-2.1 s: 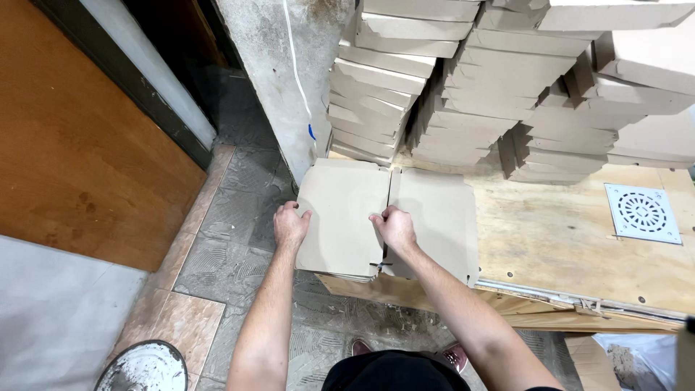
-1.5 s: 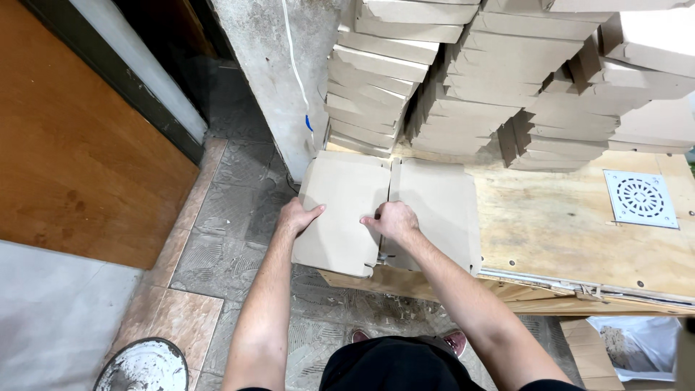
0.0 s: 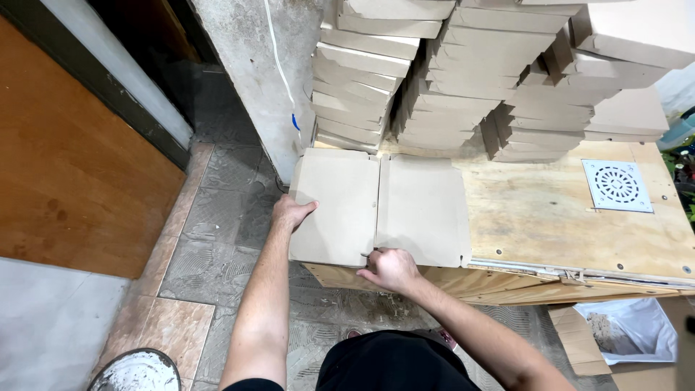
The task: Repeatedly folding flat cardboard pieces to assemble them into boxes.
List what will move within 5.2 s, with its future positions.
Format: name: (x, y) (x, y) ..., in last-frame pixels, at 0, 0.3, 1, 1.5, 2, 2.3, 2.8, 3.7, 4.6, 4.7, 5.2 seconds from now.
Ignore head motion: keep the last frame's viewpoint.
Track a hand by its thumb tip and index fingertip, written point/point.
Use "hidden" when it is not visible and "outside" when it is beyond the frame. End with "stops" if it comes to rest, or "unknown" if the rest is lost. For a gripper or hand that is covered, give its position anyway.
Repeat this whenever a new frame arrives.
stack of flat cardboard blanks: (336, 206) (334, 205) (332, 205) (332, 208) (334, 210) (318, 204) stops
cardboard box lid: (630, 111) (630, 111) (630, 111) (630, 111) (630, 111) (630, 111) (630, 111) (651, 87) (669, 168) (661, 185) (601, 217)
left hand: (316, 204)/(292, 203) (315, 203)/(291, 201) (313, 204)/(290, 203) (318, 207)/(294, 205) (318, 209)/(289, 187) (389, 198)/(389, 185) (516, 213)/(515, 197) (553, 198)/(543, 183) (541, 194)/(532, 191) (544, 186)/(535, 186) (558, 213)/(541, 198)
right hand: (359, 273)/(377, 269) (358, 271)/(372, 269) (356, 250)/(372, 249) (355, 220)/(372, 218) (367, 213)/(381, 219) (415, 206)/(416, 208) (551, 190)/(543, 195) (635, 112)/(625, 123) (681, 188)/(680, 194) (679, 204)/(677, 207) (619, 229)/(621, 227)

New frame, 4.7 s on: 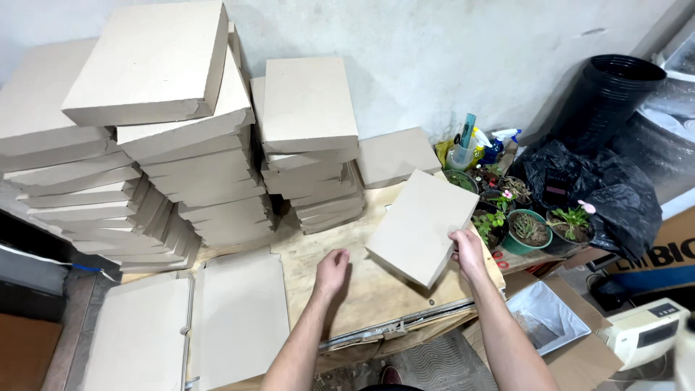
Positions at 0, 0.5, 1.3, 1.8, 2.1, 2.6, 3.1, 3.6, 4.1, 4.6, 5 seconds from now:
cardboard box lid: (422, 226) (369, 281) (369, 268) (355, 254) (343, 261) (333, 269) (341, 261) (361, 332) (356, 343) (357, 344) (361, 339)
cardboard box base tray: hidden hidden hidden (415, 251) (415, 251) (428, 220) (433, 226) stops
left hand: (347, 251)/(346, 249) (344, 284)/(333, 270) (345, 267)/(335, 259) (321, 251)/(326, 251) (314, 255)/(318, 255) (318, 260)/(308, 249) (357, 295)/(358, 293) (340, 287)/(338, 275) (349, 281)/(348, 281) (348, 289)/(347, 287) (340, 283)/(340, 280)
right hand: (450, 234)/(452, 235) (396, 282)/(406, 275) (392, 264)/(397, 249) (432, 262)/(433, 242) (403, 271)/(406, 252) (424, 262)/(422, 261) (383, 252)/(391, 237) (381, 280)/(379, 277) (354, 268)/(353, 269) (349, 275)/(354, 274) (360, 263)/(365, 266)

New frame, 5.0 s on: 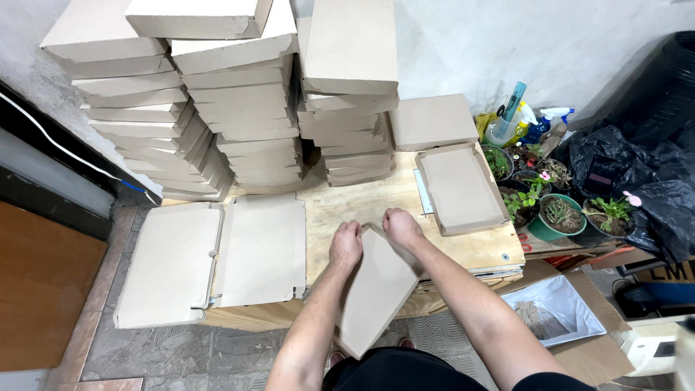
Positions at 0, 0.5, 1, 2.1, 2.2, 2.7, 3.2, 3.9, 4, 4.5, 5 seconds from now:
cardboard box lid: (372, 289) (383, 264) (391, 284) (393, 285) (394, 273) (378, 254) (375, 270) (378, 273) (378, 272) (374, 264) (377, 284)
left hand: (359, 235)/(360, 232) (335, 242)/(331, 224) (361, 227)/(359, 228) (360, 233)/(364, 231) (352, 231)/(355, 227) (323, 230)/(325, 228) (360, 230)/(356, 224) (383, 230)/(384, 229) (380, 229)/(379, 227) (340, 229)/(339, 222) (374, 228)/(377, 229)
right hand: (382, 220)/(386, 224) (403, 216)/(400, 213) (385, 226)/(381, 226) (390, 218)/(392, 222) (391, 216)/(394, 218) (414, 212)/(412, 212) (405, 218)/(400, 217) (401, 223)/(402, 225) (406, 220)/(406, 223) (412, 218)/(410, 216) (395, 223)/(394, 223)

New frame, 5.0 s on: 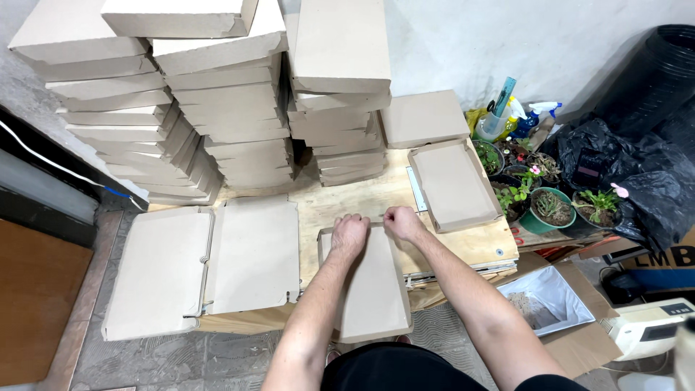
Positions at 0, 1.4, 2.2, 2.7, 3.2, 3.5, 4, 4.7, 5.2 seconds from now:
cardboard box lid: (367, 282) (359, 185) (369, 223) (352, 246) (317, 248) (270, 240) (253, 252) (247, 251) (245, 251)
left hand: (363, 226)/(366, 227) (293, 170)/(316, 178) (338, 236)/(315, 225) (314, 241)/(310, 237) (287, 255)/(274, 228) (236, 247)/(222, 225) (222, 249)/(220, 235) (229, 250)/(216, 242) (247, 265)/(240, 245)
right hand: (383, 220)/(382, 220) (402, 183)/(385, 177) (390, 231)/(404, 226) (377, 244)/(379, 230) (348, 233)/(351, 210) (300, 237)/(307, 204) (274, 250)/(283, 225) (262, 249)/(276, 229) (257, 250)/(274, 231)

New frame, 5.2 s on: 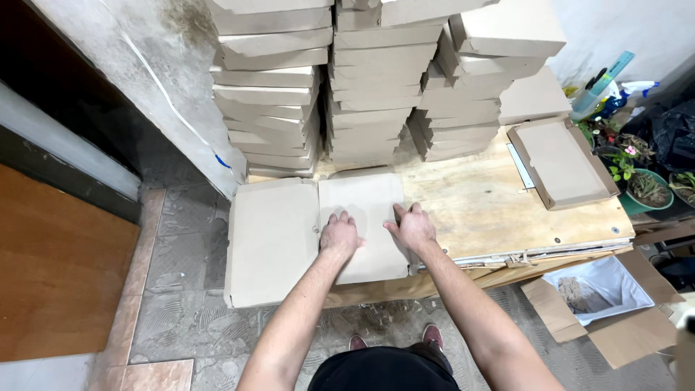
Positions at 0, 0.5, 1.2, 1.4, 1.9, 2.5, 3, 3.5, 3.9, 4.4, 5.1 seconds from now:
left hand: (364, 240)/(351, 221) (380, 258)/(384, 227) (381, 258)/(384, 224) (383, 259)/(383, 224) (380, 262)/(376, 223) (381, 261)/(374, 223) (383, 263)/(365, 215) (387, 245)/(370, 220) (386, 241)/(371, 217) (389, 240)/(373, 217) (393, 243)/(371, 217)
right hand: (386, 225)/(396, 207) (391, 242)/(391, 224) (395, 235)/(396, 220) (385, 222)/(381, 205) (384, 175)/(401, 167) (374, 201)/(374, 185) (360, 207)/(364, 185) (357, 202)/(365, 181) (357, 198)/(365, 178) (359, 198)/(366, 178) (365, 199)/(370, 179)

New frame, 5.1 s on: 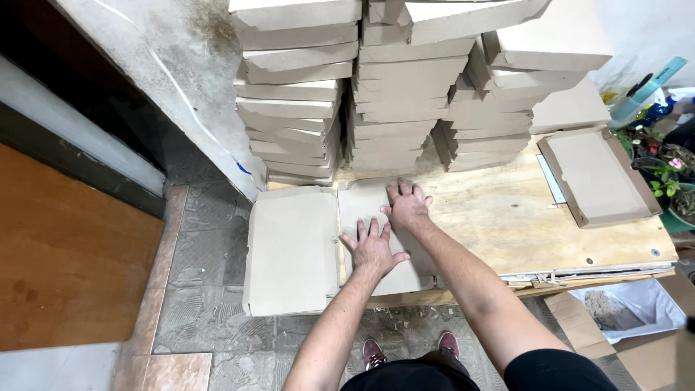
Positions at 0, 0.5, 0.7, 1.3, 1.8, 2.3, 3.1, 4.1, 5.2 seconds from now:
cardboard box base tray: (597, 176) (597, 176) (597, 176) (597, 176) (597, 176) (597, 176) (597, 176) (597, 176) (588, 188)
left hand: (409, 255)/(388, 227) (409, 255)/(389, 226) (383, 231)/(379, 224) (278, 242)/(254, 255) (280, 242)/(255, 251) (278, 246)/(252, 255) (278, 241)/(247, 233) (381, 219)/(386, 212) (509, 222)/(498, 218)
right hand: (382, 207)/(388, 187) (406, 227)/(406, 215) (392, 221)/(396, 218) (314, 258)/(335, 254) (311, 251)/(334, 253) (320, 234)/(335, 241) (320, 248)/(335, 239) (386, 228)/(393, 230) (568, 223)/(558, 218)

